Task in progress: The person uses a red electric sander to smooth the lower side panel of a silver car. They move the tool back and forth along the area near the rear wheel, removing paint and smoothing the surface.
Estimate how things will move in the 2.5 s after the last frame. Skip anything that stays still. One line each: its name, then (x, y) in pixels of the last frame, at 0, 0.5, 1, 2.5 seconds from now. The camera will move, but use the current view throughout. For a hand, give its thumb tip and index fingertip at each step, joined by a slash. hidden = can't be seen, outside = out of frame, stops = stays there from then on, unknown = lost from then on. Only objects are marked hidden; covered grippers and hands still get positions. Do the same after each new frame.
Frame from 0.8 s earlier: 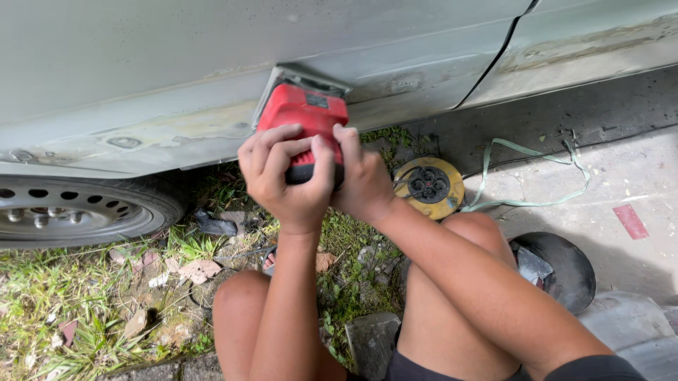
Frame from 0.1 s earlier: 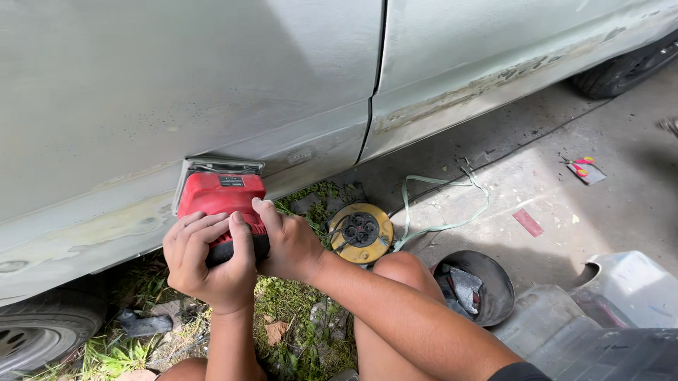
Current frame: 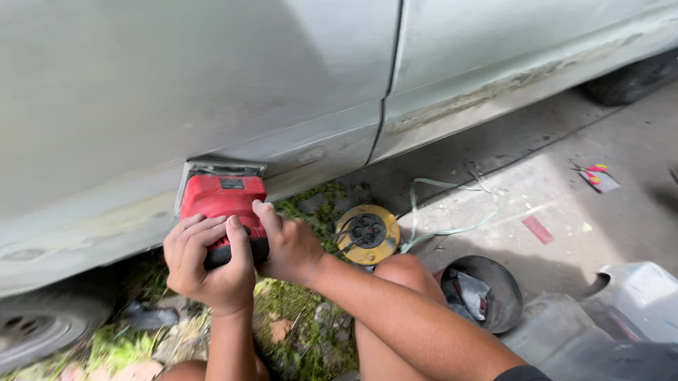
red electric sander: (222, 207) (201, 218) (175, 237) (222, 230)
left hand: (226, 216)/(229, 230) (186, 239)/(198, 253) (145, 267)/(165, 272) (208, 252)/(219, 262)
right hand: (256, 249)/(255, 202) (239, 255)/(237, 213) (227, 267)/(197, 229) (261, 252)/(244, 222)

